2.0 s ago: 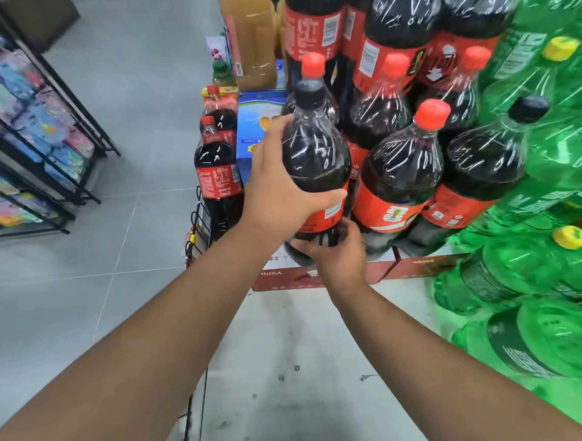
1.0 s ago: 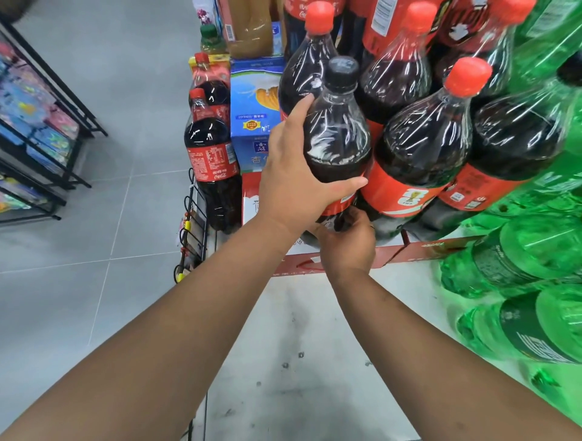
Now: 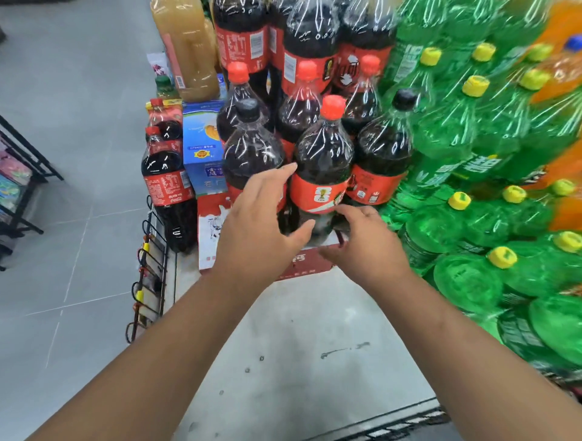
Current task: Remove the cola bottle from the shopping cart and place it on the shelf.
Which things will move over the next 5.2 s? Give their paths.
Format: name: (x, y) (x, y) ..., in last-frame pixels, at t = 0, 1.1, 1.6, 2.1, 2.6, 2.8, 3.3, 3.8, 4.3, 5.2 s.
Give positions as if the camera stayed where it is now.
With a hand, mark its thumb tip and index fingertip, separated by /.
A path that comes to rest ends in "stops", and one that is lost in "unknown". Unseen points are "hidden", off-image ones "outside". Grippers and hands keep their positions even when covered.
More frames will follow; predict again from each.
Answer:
left hand: (304, 225)/(289, 168) outside outside outside outside outside outside outside outside outside
right hand: (319, 248)/(331, 209) outside outside outside outside outside outside outside outside outside

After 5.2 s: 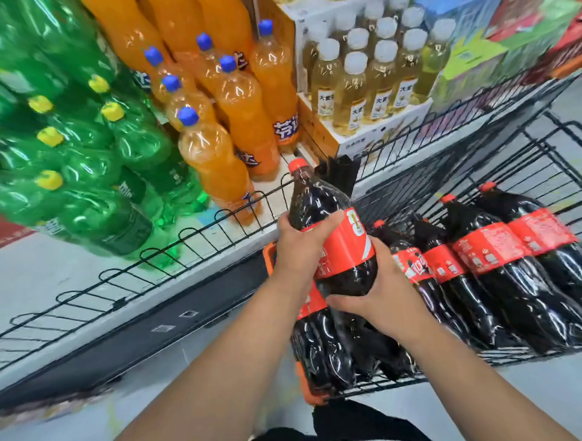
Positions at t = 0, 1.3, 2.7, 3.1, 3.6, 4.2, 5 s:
red-capped cola bottle: (344, 255) outside outside outside outside outside outside
left hand: (349, 213)/(306, 207) outside outside outside outside outside outside
right hand: (327, 306)/(354, 238) outside outside outside outside outside outside

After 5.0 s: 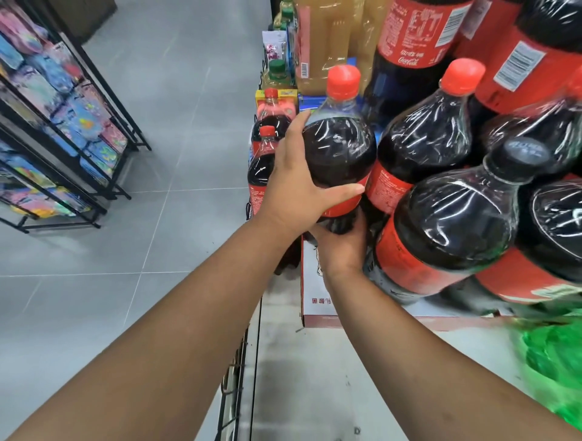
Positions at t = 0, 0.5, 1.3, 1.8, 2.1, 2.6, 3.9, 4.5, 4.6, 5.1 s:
left hand: (358, 192)/(306, 116) (316, 224)/(292, 158) outside/(473, 353) outside unknown
right hand: (299, 217)/(344, 197) (301, 268)/(338, 229) outside/(535, 381) outside unknown

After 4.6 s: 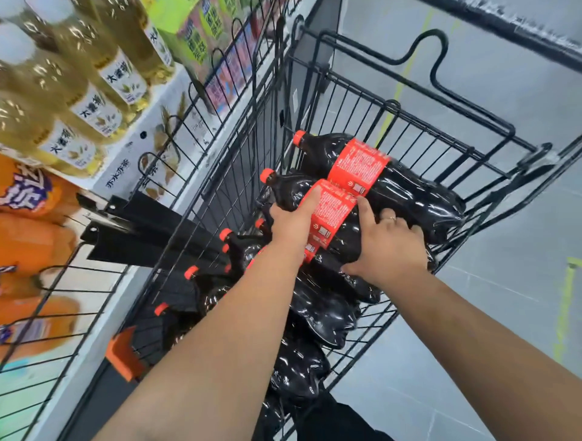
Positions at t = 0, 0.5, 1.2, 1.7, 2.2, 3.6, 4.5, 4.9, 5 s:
red-capped cola bottle: (344, 218) (331, 221) (271, 277) (130, 386) outside hidden hidden hidden hidden
left hand: (325, 180)/(285, 203) (310, 190)/(271, 203) (246, 240)/(208, 222) (88, 359)/(27, 332) outside unknown
right hand: (338, 268)/(365, 193) (327, 268)/(353, 197) (261, 345)/(285, 235) outside/(139, 346) outside unknown

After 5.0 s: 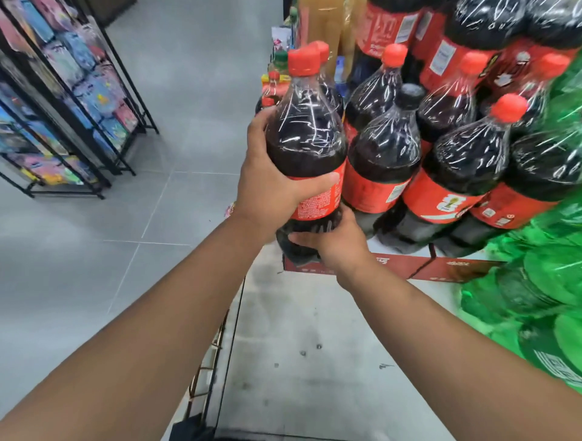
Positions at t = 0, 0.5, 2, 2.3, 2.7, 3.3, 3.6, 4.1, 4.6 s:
left hand: (335, 179)/(280, 114) (330, 181)/(286, 126) (320, 194)/(283, 128) (310, 220)/(284, 157) (358, 290)/(348, 235) outside outside outside outside
right hand: (285, 239)/(320, 204) (299, 232)/(320, 210) (303, 223)/(330, 211) (321, 252)/(345, 218) (389, 303)/(406, 256) outside outside outside outside

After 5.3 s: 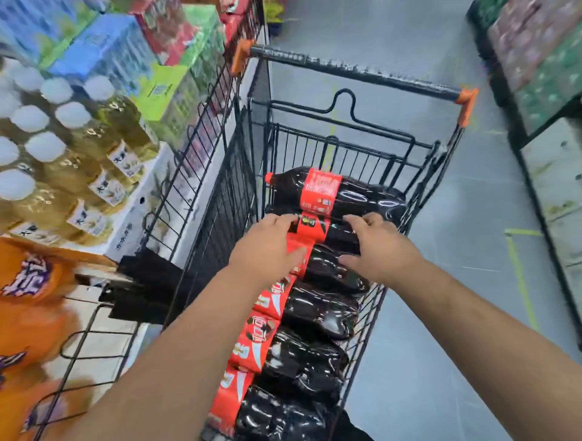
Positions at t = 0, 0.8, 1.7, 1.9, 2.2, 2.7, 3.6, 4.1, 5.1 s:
red-capped cola bottle: (336, 194) (337, 192) (294, 235) (245, 309) outside hidden hidden hidden hidden
left hand: (306, 245)/(295, 212) (311, 166)/(291, 193) (285, 204)/(233, 184) (234, 269)/(165, 235) outside unknown
right hand: (339, 255)/(347, 211) (343, 224)/(347, 172) (293, 301)/(313, 224) (251, 382)/(273, 277) outside unknown

